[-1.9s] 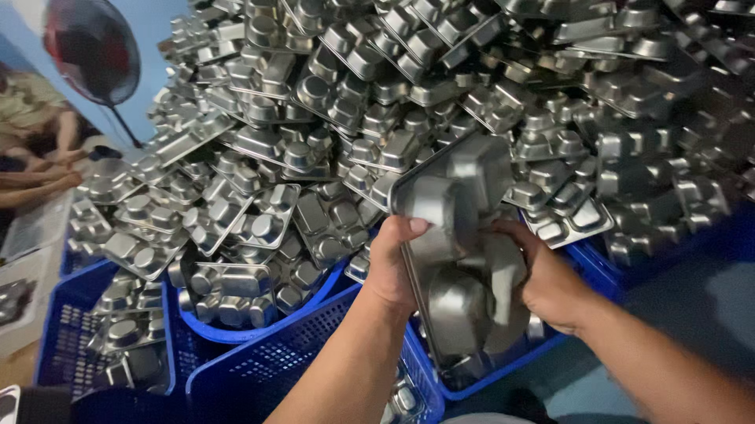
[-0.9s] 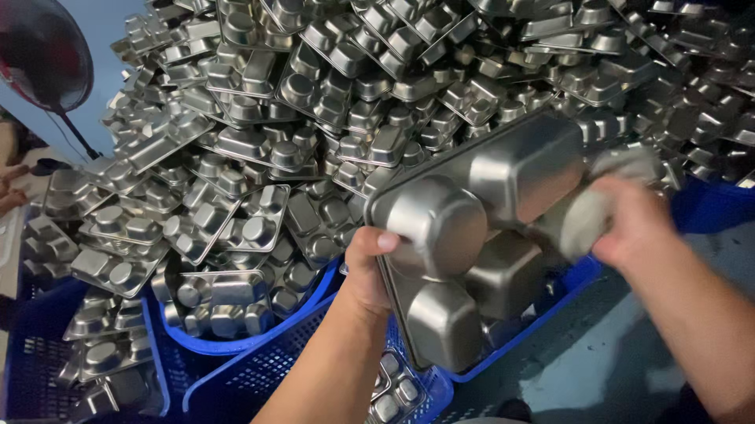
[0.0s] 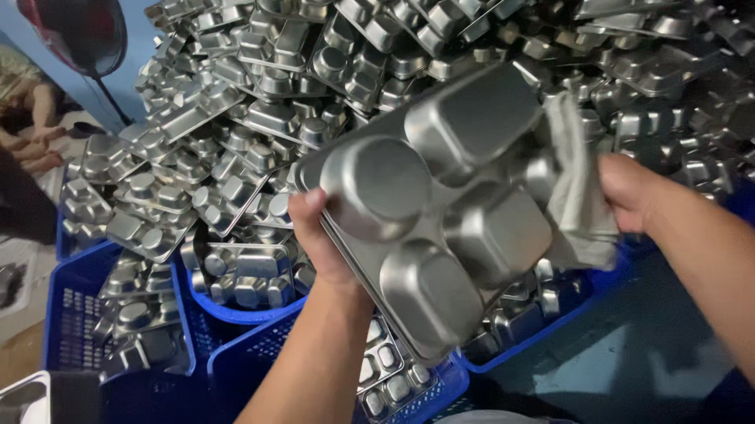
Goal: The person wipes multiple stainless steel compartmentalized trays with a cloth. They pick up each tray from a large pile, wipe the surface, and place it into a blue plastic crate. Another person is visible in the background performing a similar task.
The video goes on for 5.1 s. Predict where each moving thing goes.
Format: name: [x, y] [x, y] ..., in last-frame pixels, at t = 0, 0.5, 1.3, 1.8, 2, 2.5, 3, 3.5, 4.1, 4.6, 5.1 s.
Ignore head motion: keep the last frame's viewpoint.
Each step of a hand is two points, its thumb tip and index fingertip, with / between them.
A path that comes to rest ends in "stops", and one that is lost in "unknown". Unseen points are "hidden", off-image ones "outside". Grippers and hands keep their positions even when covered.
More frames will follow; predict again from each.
grey wiping cloth: [578, 188] [500, 239] [413, 268] [242, 349] [211, 409] [271, 333] [309, 275] outside outside outside outside
steel compartment tray: [431, 210] [410, 143] [356, 233] [203, 301] [201, 298] [176, 329] [169, 403] outside outside [98, 384] [98, 384]
left hand: [315, 191]/[376, 156] [415, 179]/[396, 106] [309, 303]/[255, 236] [108, 311]/[164, 285] [94, 324]/[149, 292] [26, 374]/[116, 311] [23, 421]/[119, 361] outside outside outside [327, 408]/[336, 380]
right hand: [586, 125]/[571, 131] [482, 150]/[455, 165] [404, 243]/[403, 245] outside/[224, 377] outside/[215, 412] [281, 338]/[284, 303] [270, 282]/[287, 250] outside/[17, 400] outside outside outside/[378, 416]

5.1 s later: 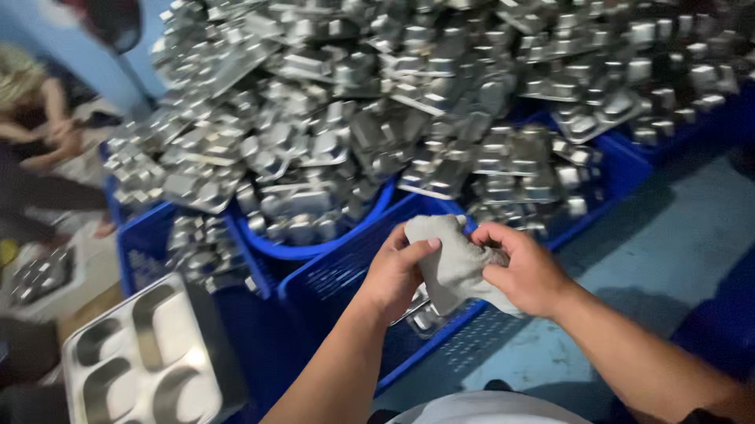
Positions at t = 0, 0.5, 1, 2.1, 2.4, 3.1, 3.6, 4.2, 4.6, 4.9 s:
grey wiping cloth: [458, 264] [559, 190] [598, 175] [619, 111] [616, 43] [596, 42] [665, 43] [736, 39] [618, 126] [562, 197]
steel compartment tray: [514, 163] [514, 163] [514, 163] [526, 113] [541, 93] [559, 140] [620, 145] [635, 144] [600, 83] [557, 109]
left hand: [434, 239]/[433, 225] [595, 225]/[598, 219] [590, 130]/[603, 132] [529, 144]/[521, 135] [517, 181]/[513, 178] [568, 105]/[538, 104] [612, 57]/[633, 69] [633, 50]/[634, 64] [616, 68]/[586, 35] [567, 91]/[534, 48]
right hand: [485, 271]/[469, 252] [605, 195]/[570, 212] [618, 161]/[590, 167] [634, 80]/[607, 97] [630, 18]/[604, 30] [629, 12]/[599, 25] [654, 86]/[683, 15] outside/[736, 13] [641, 120]/[631, 90] [571, 234]/[563, 181]

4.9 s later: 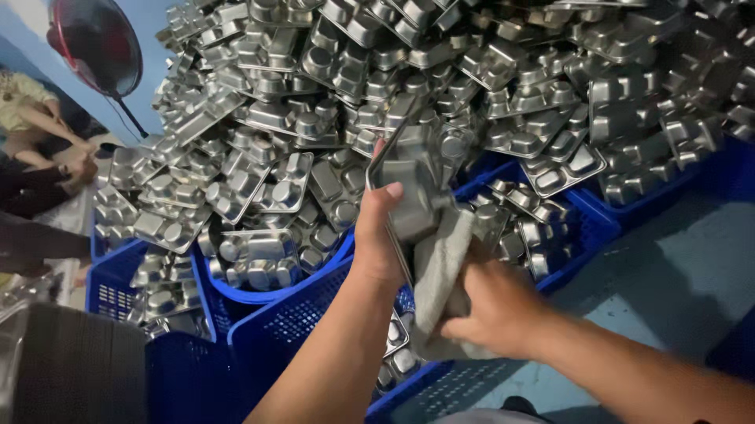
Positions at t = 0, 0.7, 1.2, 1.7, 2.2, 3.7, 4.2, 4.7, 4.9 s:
grey wiping cloth: [444, 283] [471, 270] [499, 284] [563, 247] [488, 165] [550, 264] [464, 174] [467, 259] [471, 201]
steel compartment tray: [410, 200] [425, 242] [409, 217] [453, 244] [445, 228] [507, 167] [447, 255] [496, 274] [470, 249]
left hand: [394, 192]/[387, 139] [373, 217]/[400, 158] [334, 191]/[376, 139] [341, 207]/[408, 181] [405, 231]/[432, 146] [449, 196]/[383, 142] [418, 184]/[429, 178] [420, 200]/[452, 203] [396, 194]/[438, 193]
right hand: [448, 326]/[449, 264] [468, 303]/[463, 231] [489, 266]/[496, 256] [554, 203]/[540, 216] [522, 156]/[461, 161] [567, 180]/[556, 188] [450, 247]/[471, 192] [426, 223]/[427, 225] [468, 170]/[494, 140]

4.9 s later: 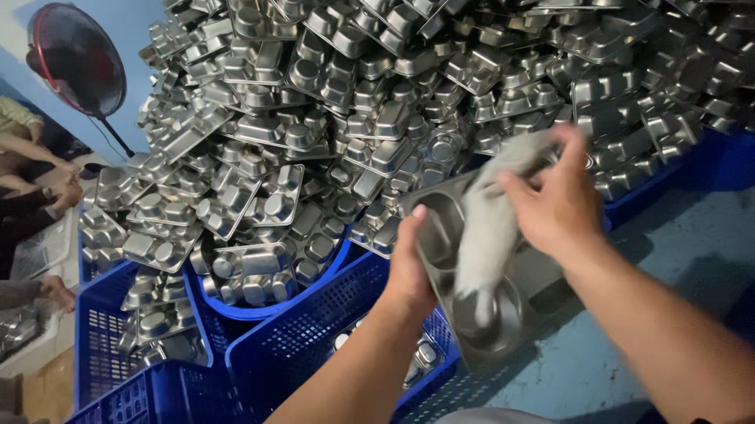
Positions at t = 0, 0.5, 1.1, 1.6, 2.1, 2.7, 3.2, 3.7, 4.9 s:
grey wiping cloth: [493, 218] [513, 227] [601, 197] [567, 220] [578, 274] [517, 292] [479, 289] [391, 303] [245, 356]
steel compartment tray: [490, 265] [505, 265] [545, 258] [527, 244] [554, 247] [553, 223] [465, 232] [255, 357] [214, 385]
left hand: [417, 211]/[458, 208] [420, 206]/[457, 206] [451, 202]/[482, 199] [458, 200]/[484, 195] [490, 205]/[510, 197] [515, 193]/[513, 173] [396, 237]/[415, 224] outside/[223, 413] outside
right hand: [492, 186]/[517, 156] [519, 195]/[522, 167] [592, 190]/[577, 184] [583, 262]/[577, 229] [588, 280]/[577, 261] [517, 348]/[516, 289] [472, 319]/[460, 306] [399, 291]/[394, 284] [224, 333]/[243, 328]

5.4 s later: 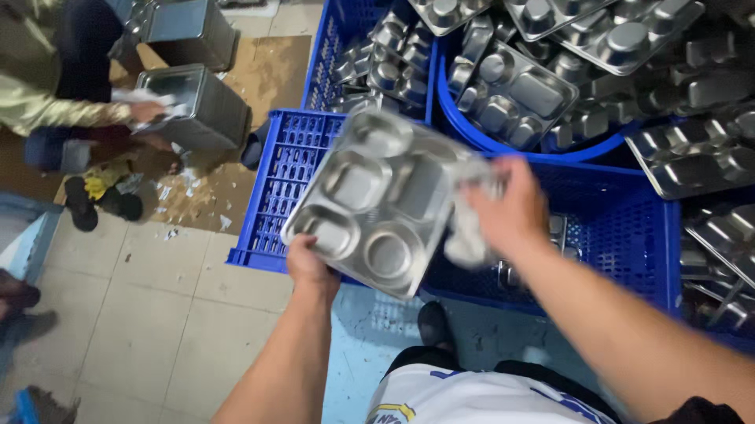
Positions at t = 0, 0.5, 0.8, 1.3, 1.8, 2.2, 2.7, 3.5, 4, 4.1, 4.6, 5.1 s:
grey wiping cloth: [472, 218] [533, 255] [545, 270] [592, 265] outside outside outside outside outside outside outside outside
steel compartment tray: [380, 200] [346, 216] [338, 208] [366, 188] stops
steel compartment tray: hidden hidden hidden outside outside outside outside [726, 176] outside outside outside outside
left hand: [313, 235]/[325, 223] [292, 253]/[299, 245] [302, 249]/[289, 264] [589, 234]/[594, 227] outside outside outside [690, 207]/[680, 214] outside outside/[749, 278] outside outside
right hand: [467, 194]/[498, 175] [489, 211]/[470, 215] [547, 222]/[523, 229] [643, 238]/[597, 205] outside outside outside outside outside outside outside outside

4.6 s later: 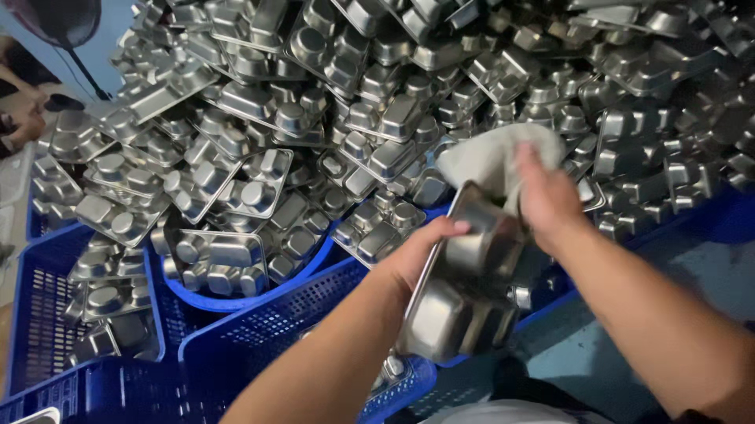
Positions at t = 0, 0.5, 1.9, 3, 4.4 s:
grey wiping cloth: [498, 159] [493, 255] [436, 355] [506, 264] [485, 314]
steel compartment tray: [466, 273] [471, 303] [385, 349] [413, 354] [420, 259]
left hand: [461, 220]/[491, 235] [461, 220]/[504, 210] [327, 302]/[381, 278] [361, 325]/[401, 288] [423, 371]/[424, 263]
right hand: [526, 148]/[511, 175] [494, 247]/[512, 190] [437, 374]/[424, 296] [518, 246]/[496, 230] [480, 271]/[473, 264]

